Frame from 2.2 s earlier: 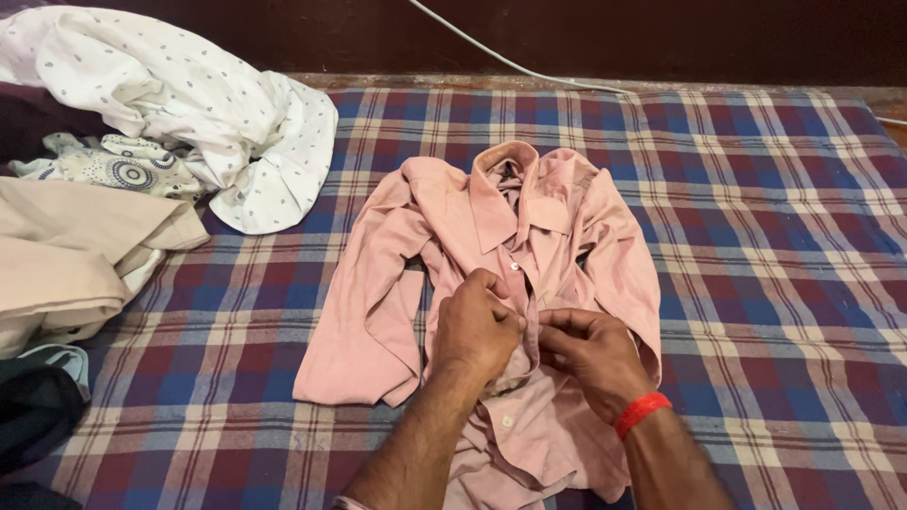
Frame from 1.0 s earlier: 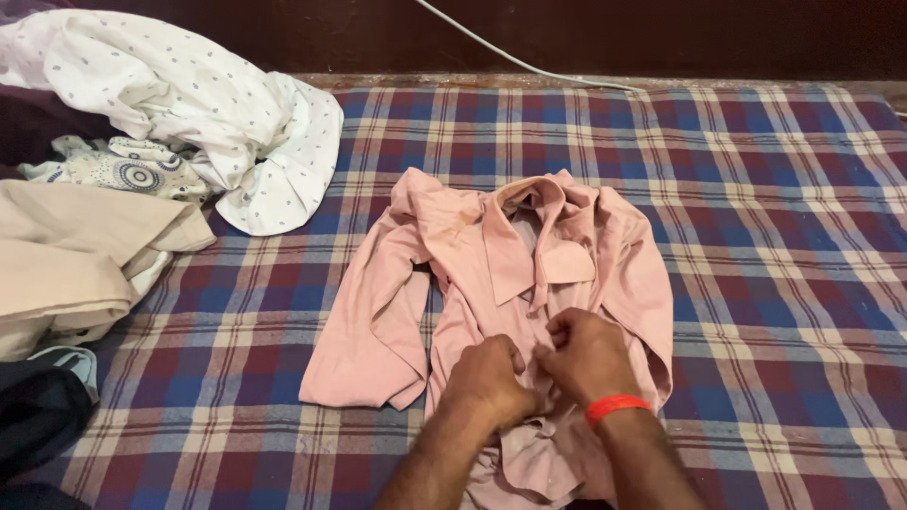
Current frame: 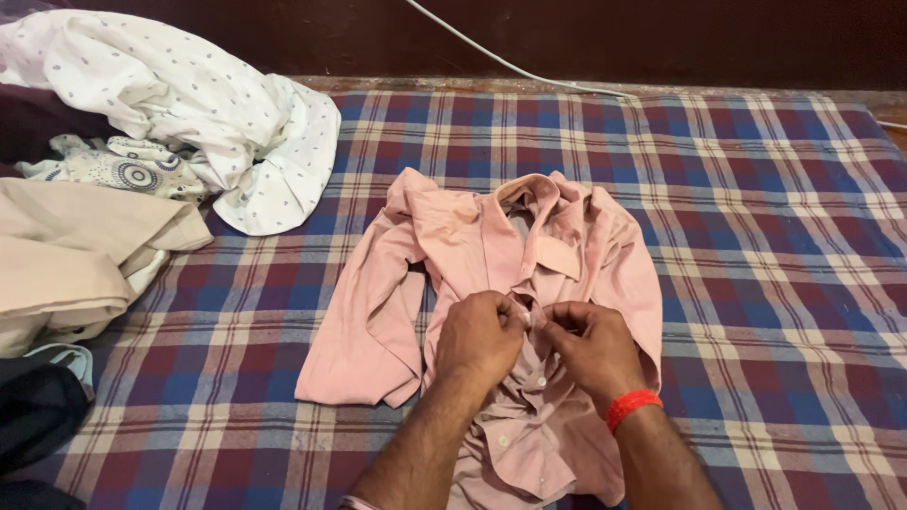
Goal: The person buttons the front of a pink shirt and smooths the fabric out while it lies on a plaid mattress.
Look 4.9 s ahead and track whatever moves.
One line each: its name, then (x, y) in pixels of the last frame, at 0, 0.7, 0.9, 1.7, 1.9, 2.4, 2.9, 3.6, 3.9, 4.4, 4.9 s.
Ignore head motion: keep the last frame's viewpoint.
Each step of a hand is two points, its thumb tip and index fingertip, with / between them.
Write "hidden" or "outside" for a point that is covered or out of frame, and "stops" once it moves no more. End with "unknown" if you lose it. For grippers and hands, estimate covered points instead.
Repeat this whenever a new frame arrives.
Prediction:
left hand: (519, 317)/(515, 317) (520, 316)/(519, 316) (522, 318)/(524, 317) (528, 325)/(531, 331) (531, 334)/(523, 337) (513, 323)/(514, 318) (507, 299)/(519, 283) (527, 318)/(528, 306) (498, 330)/(501, 304) (535, 281)/(522, 282) (526, 288)/(518, 266)
right hand: (540, 325)/(535, 329) (557, 313)/(544, 325) (544, 327)/(542, 331) (538, 334)/(542, 342) (551, 335)/(551, 342) (554, 319)/(568, 291) (564, 313)/(556, 287) (548, 310)/(547, 296) (553, 302)/(551, 290) (540, 312)/(537, 299) (536, 312)/(534, 298)

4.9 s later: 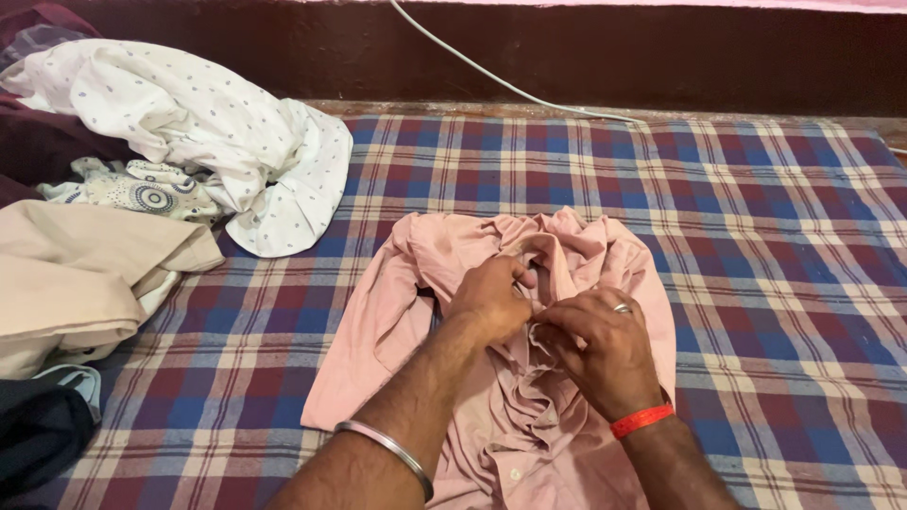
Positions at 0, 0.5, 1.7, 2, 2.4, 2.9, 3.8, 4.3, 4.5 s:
pink button-up shirt: (516, 366) (517, 368) (519, 374) (519, 380) (516, 377) (523, 384) (520, 368) stops
left hand: (536, 309)/(528, 287) (541, 328)/(551, 290) (547, 351)/(535, 304) (540, 354)/(523, 302) (540, 346)/(519, 300) (536, 345)/(547, 328) (480, 318)/(477, 266) (527, 331)/(546, 258) (503, 299)/(516, 233)
right hand: (546, 334)/(544, 320) (550, 328)/(552, 309) (548, 325)/(551, 322) (548, 327)/(565, 315) (548, 344)/(536, 332) (555, 344)/(561, 313) (580, 311)/(579, 271) (553, 340)/(568, 254) (561, 303)/(581, 284)

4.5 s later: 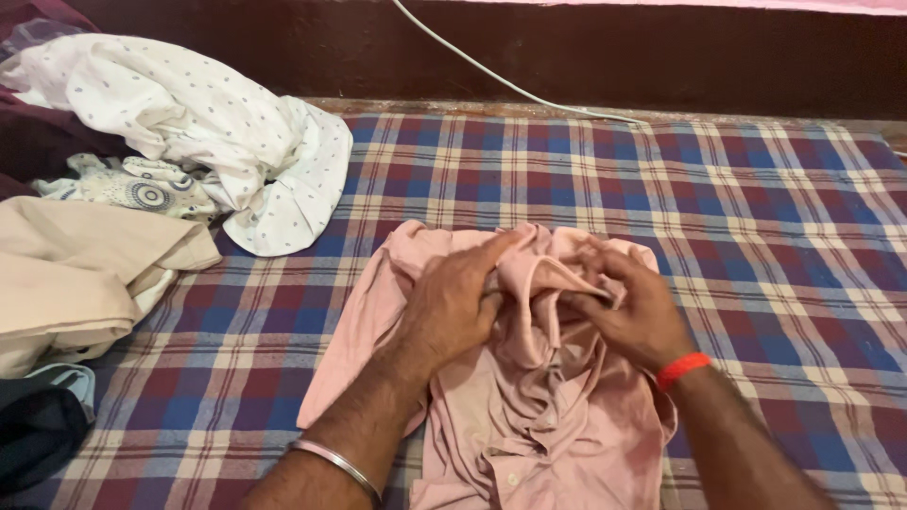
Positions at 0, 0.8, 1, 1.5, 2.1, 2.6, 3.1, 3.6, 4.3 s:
pink button-up shirt: (522, 374) (534, 363) (537, 364) (537, 363) (524, 339) (564, 183) (618, 61) (657, 62) (711, 84)
left hand: (505, 299)/(518, 232) (448, 253)/(450, 236) (444, 237)/(439, 229) (435, 230)/(436, 213) (407, 177)/(415, 161) outside outside outside outside
right hand: (564, 304)/(584, 285) (636, 247)/(632, 225) (651, 225)/(658, 214) (688, 226)/(686, 218) (716, 194)/(710, 188) outside outside outside outside

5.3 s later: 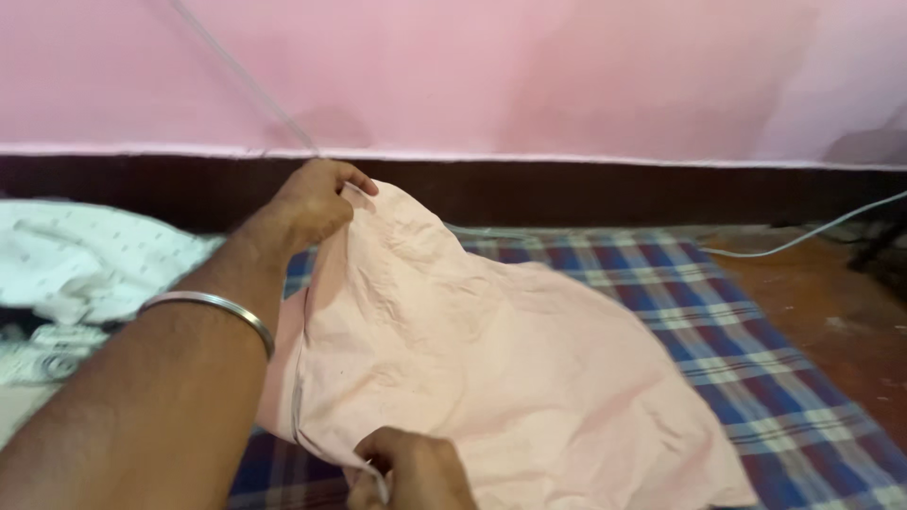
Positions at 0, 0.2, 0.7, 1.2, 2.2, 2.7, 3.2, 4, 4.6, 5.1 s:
pink button-up shirt: (496, 375) (497, 374) (450, 362) (446, 360) (454, 366) (448, 380) (443, 378) (435, 368) (429, 353) (428, 351)
left hand: (364, 212)/(372, 197) (324, 246)/(350, 232) (321, 296)/(307, 254) (306, 333)/(304, 322) (315, 320)/(307, 310) (345, 368)/(324, 327) (343, 390)/(320, 343) (483, 369)/(462, 320) (484, 306)/(478, 276) (478, 321)/(470, 319)
right hand: (367, 474)/(361, 457) (311, 479)/(316, 460) (258, 407)/(282, 365) (243, 444)/(293, 382) (278, 458)/(304, 389) (369, 401)/(398, 356) (493, 391)/(517, 345) (498, 363)/(513, 319) (533, 300)/(543, 277) (516, 328)/(529, 324)

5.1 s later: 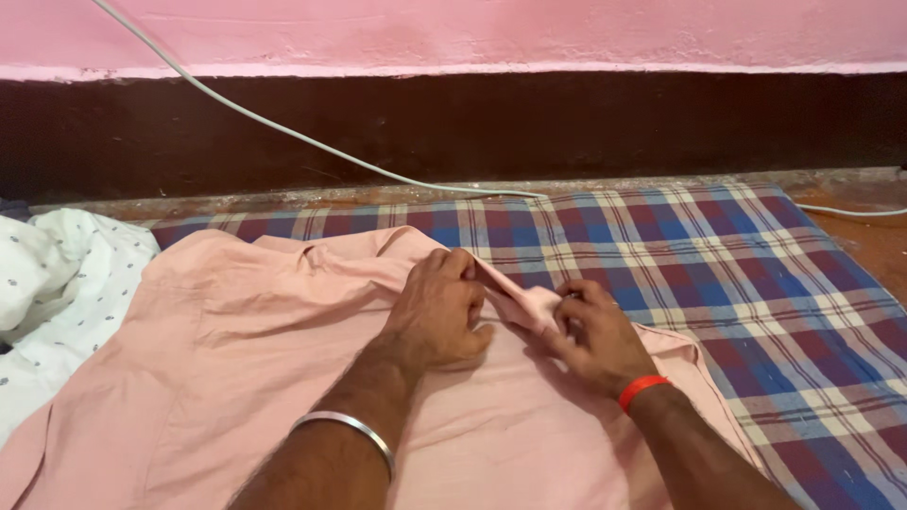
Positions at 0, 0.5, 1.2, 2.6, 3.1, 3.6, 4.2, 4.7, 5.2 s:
pink button-up shirt: (390, 382) (390, 380) (400, 381) (414, 360) (393, 355) (396, 339) (396, 345) (400, 343) (405, 338)
left hand: (474, 332)/(461, 326) (428, 295)/(441, 281) (438, 280)/(399, 284) (453, 344)/(432, 269) (502, 325)/(480, 253) (510, 333)/(482, 257) (502, 337)/(476, 259) (504, 333)/(473, 259) (507, 327)/(468, 252)
right hand: (538, 341)/(560, 333) (614, 261)/(618, 261) (594, 297)/(603, 270) (529, 273)/(543, 242) (561, 246)/(561, 239) (532, 261)/(540, 239) (539, 296)/(562, 250) (549, 282)/(566, 246) (544, 267)/(575, 237)

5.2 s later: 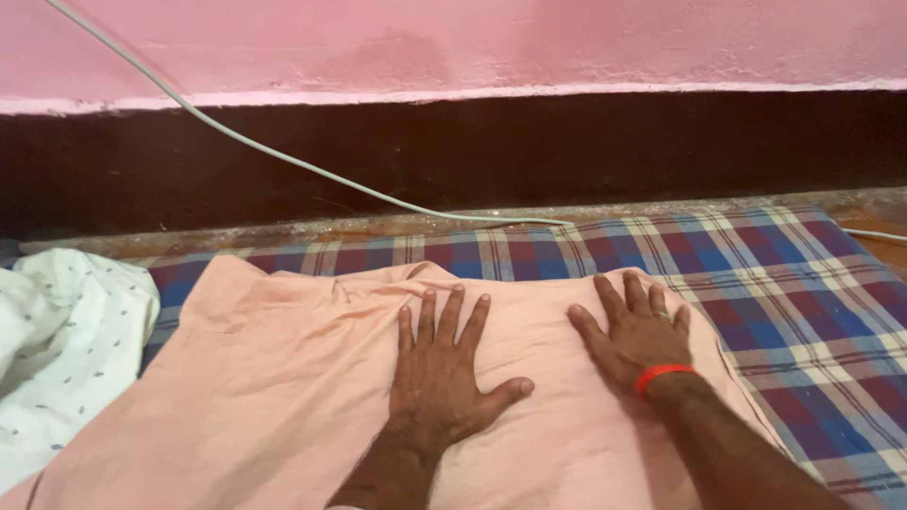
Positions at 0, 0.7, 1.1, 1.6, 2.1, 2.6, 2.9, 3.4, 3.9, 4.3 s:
pink button-up shirt: (411, 397) (405, 400) (401, 405) (407, 407) (405, 404) (409, 399) (410, 403) (430, 414) (419, 415) (431, 403)
left hand: (531, 388)/(482, 295) (517, 393)/(475, 298) (449, 378)/(412, 298) (319, 387)/(298, 325) (369, 407)/(342, 333) (365, 406)/(340, 332) (365, 410)/(340, 331) (321, 418)/(304, 330) (286, 419)/(251, 331) (289, 406)/(225, 325)
right hand: (569, 311)/(602, 274) (516, 348)/(537, 297) (551, 334)/(580, 298) (426, 381)/(454, 323) (380, 403)/(409, 328) (590, 349)/(632, 306) (432, 383)/(473, 306) (308, 422)/(353, 347) (303, 415)/(349, 341) (284, 412)/(343, 328)

